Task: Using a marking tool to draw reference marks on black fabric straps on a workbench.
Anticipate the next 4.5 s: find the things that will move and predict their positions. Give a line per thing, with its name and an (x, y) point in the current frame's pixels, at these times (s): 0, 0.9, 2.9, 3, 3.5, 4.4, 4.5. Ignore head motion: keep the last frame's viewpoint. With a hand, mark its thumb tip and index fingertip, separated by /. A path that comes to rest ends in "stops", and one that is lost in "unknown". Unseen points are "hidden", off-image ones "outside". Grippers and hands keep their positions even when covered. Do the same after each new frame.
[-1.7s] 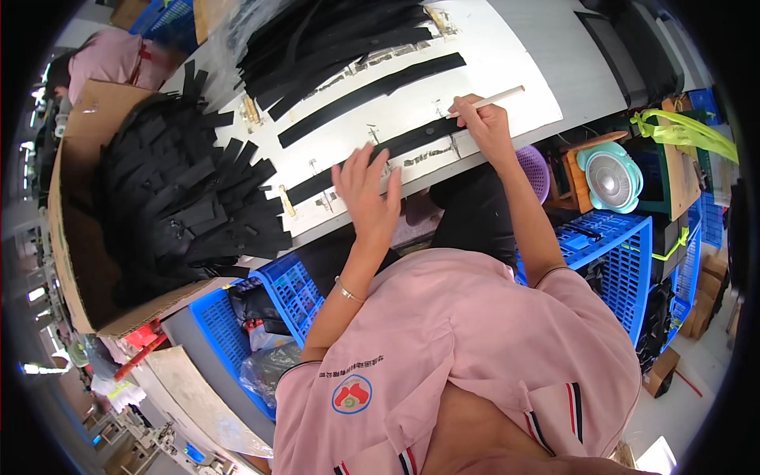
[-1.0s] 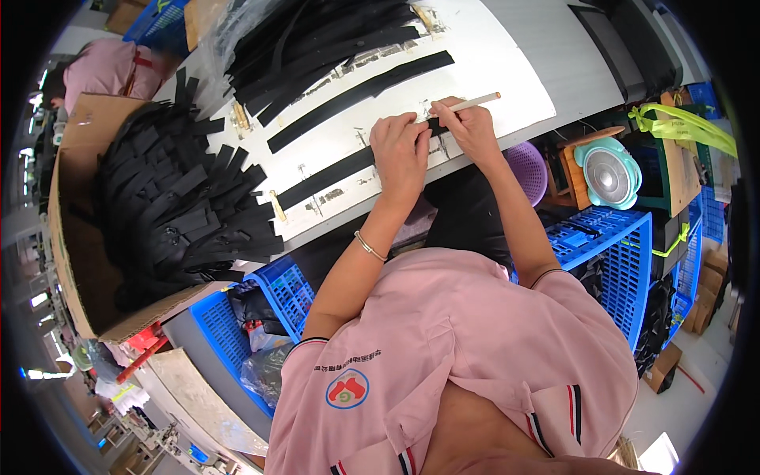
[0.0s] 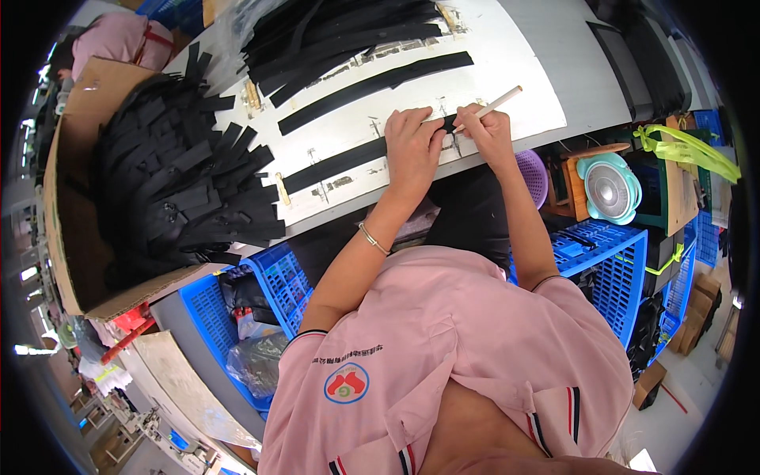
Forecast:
white marking pencil: (489, 108) (498, 109) (482, 158) (483, 157) (406, 142) (360, 150) (361, 151)
black fabric strap: (380, 148) (368, 99) (348, 85) stops
left hand: (441, 134)/(440, 124) (354, 118)/(356, 98) (351, 196)/(324, 167) (345, 196)/(319, 169) stops
right hand: (459, 111)/(455, 124) (469, 105)/(462, 116) (475, 141)/(483, 123) (477, 141)/(484, 122) (374, 141)/(365, 133) (332, 165)/(333, 166) (332, 167)/(336, 169)

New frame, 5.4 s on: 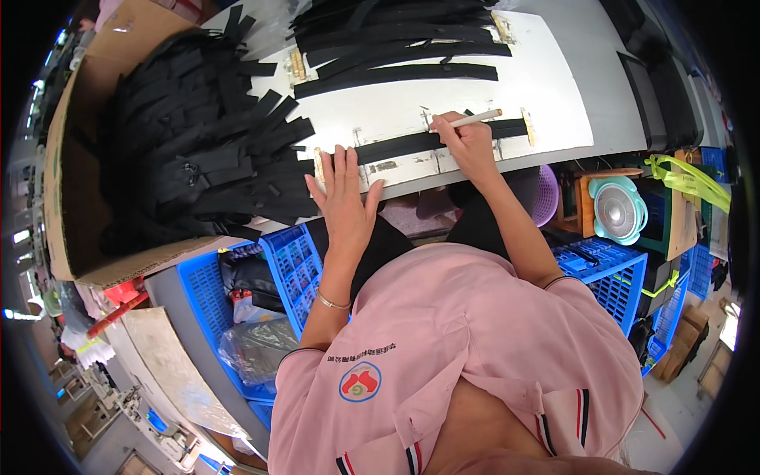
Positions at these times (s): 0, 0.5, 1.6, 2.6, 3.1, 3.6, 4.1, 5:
white marking pencil: (465, 121) (465, 124) (522, 113) (526, 119) (478, 118) (463, 118) (536, 146) (528, 142)
black fabric strap: (423, 141) (423, 141) (420, 143) (420, 145) (425, 142) (425, 123) (425, 105) (417, 80)
left hand: (379, 184)/(350, 152) (419, 151)/(416, 145) (479, 138)/(478, 130) (483, 145)/(483, 129) (425, 171)/(418, 148) unknown
right hand: (436, 120)/(432, 126) (433, 127)/(432, 135) (497, 107)/(490, 117) (501, 120)/(496, 132) (444, 118)/(438, 128) (433, 118)/(430, 126) (509, 125)/(501, 120) (504, 122)/(498, 117)

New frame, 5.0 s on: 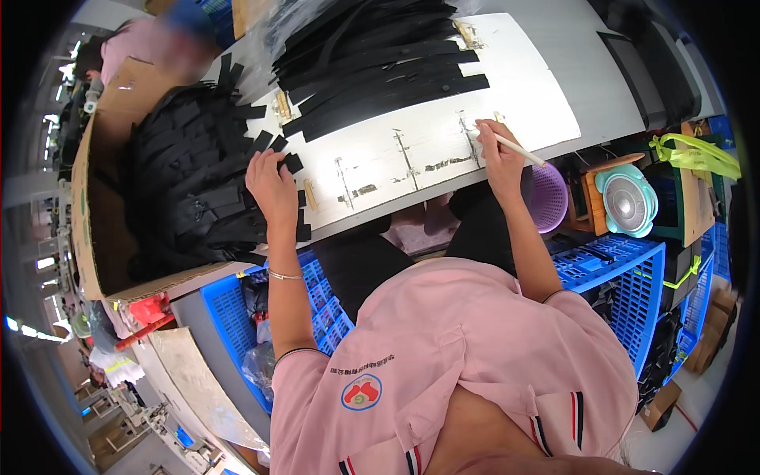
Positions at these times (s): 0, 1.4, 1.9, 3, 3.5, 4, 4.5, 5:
white marking pencil: (511, 145) (510, 179) (516, 177) (381, 153) (376, 158) (447, 128) (441, 132) (432, 136)
left hand: (282, 165)/(279, 154) (391, 193)/(368, 167) (373, 202)/(342, 178) (375, 200)/(344, 177) (375, 200)/(344, 178) (374, 200)/(342, 177) (405, 165)/(402, 160) (405, 166)/(401, 160)
right hand: (483, 129)/(478, 125) (495, 159)/(504, 134) (503, 153)/(502, 136) (353, 164)/(354, 163) (357, 174)/(360, 175) (417, 134)/(414, 139) (413, 138)/(415, 146) (412, 148)/(417, 154)

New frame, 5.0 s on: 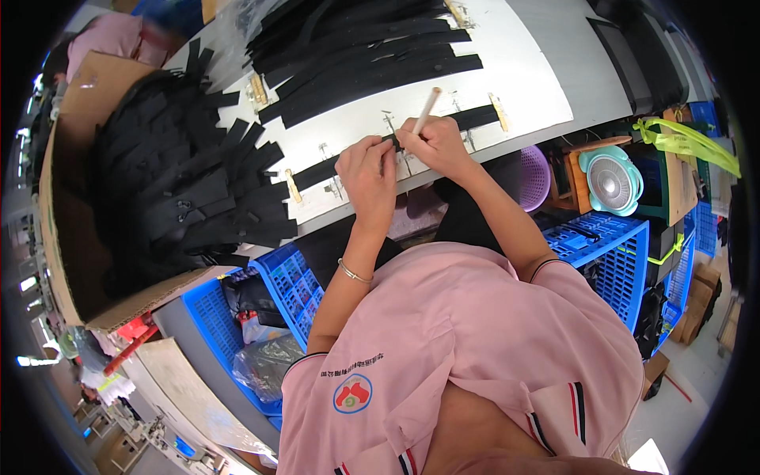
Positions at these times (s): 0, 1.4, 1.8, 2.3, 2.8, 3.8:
white marking pencil: (422, 119) (477, 97) (517, 104) (512, 95) (512, 94) (483, 147)
black fabric strap: (395, 141) (386, 146) (389, 131) (380, 94) stops
black fabric strap: hidden hidden hidden hidden (196, 195) (391, 129)
left hand: (392, 151)/(389, 145) (449, 130)/(445, 122) (423, 143)/(412, 119) (342, 160)/(351, 133) (270, 171)/(263, 164) unknown
right hand: (401, 132)/(405, 138) (454, 109)/(456, 117) (491, 99)/(482, 109) (484, 90)/(476, 100) (485, 87)/(477, 98) (477, 127)/(479, 108)

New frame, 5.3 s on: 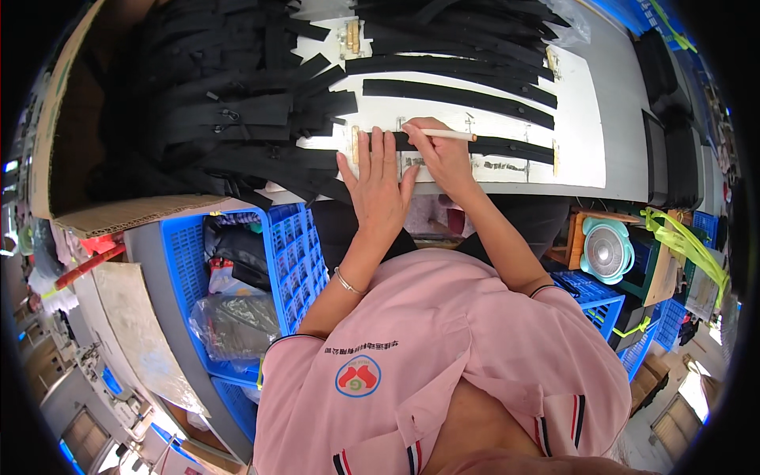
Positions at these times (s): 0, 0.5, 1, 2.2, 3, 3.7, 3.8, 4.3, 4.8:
white marking pencil: (441, 133) (434, 134) (508, 136) (506, 141) (549, 144) (558, 150) (567, 155) stops
black fabric strap: (460, 144) (461, 144) (456, 143) (459, 144) (451, 144) (453, 146) (452, 145) (461, 96) (461, 96)
black fabric strap: hidden hidden hidden (312, 175) (312, 175) (312, 175) (312, 175) (312, 175) (289, 159)
left hand: (413, 169)/(387, 136) (409, 169)/(385, 137) (408, 171)/(381, 137) (452, 160)/(454, 145) (511, 157)/(512, 150) (508, 167)/(511, 149) (503, 171)/(504, 146) (445, 153)/(469, 127) (353, 184)/(357, 168)
right hand: (410, 129)/(407, 126) (405, 142)/(403, 147) (481, 127)/(475, 132) (484, 140)/(477, 147) (531, 133)/(523, 138) (537, 140)/(527, 147) (548, 142)/(536, 147) (548, 136)/(537, 140) (544, 135)/(533, 137)

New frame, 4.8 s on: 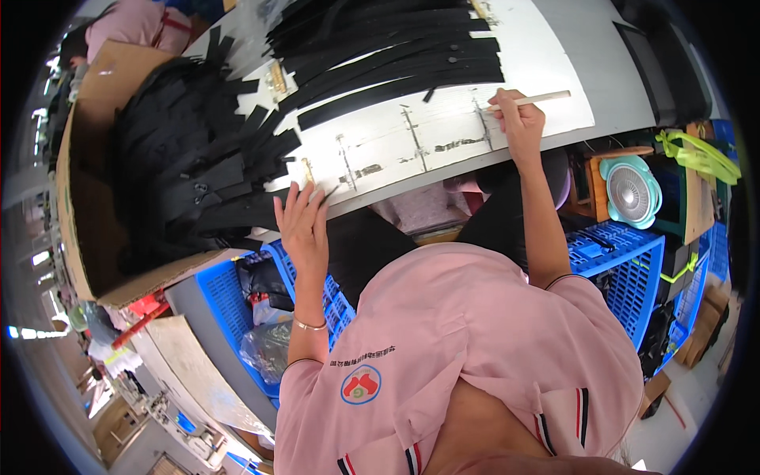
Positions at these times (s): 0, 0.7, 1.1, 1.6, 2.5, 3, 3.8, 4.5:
white marking pencil: (530, 100) (493, 159) (520, 156) (431, 134) (386, 136) (424, 125) (453, 113) (447, 121)
black fabric strap: (249, 210) (386, 144) (402, 138) (392, 143) (386, 147) (392, 144) (397, 140) (402, 136)
left hand: (323, 208)/(321, 193) (426, 168)/(404, 133) (365, 183)/(331, 158) (371, 184)/(336, 161) (372, 183)/(339, 161) (372, 184)/(338, 162) (410, 155)/(399, 136) (412, 145)/(408, 140)
right hand: (499, 93)/(490, 98) (479, 150)/(486, 116) (505, 139)/(513, 107) (397, 134)/(385, 124) (359, 150)/(358, 155) (395, 132)/(386, 141) (421, 116)/(421, 121) (418, 127)/(421, 131)

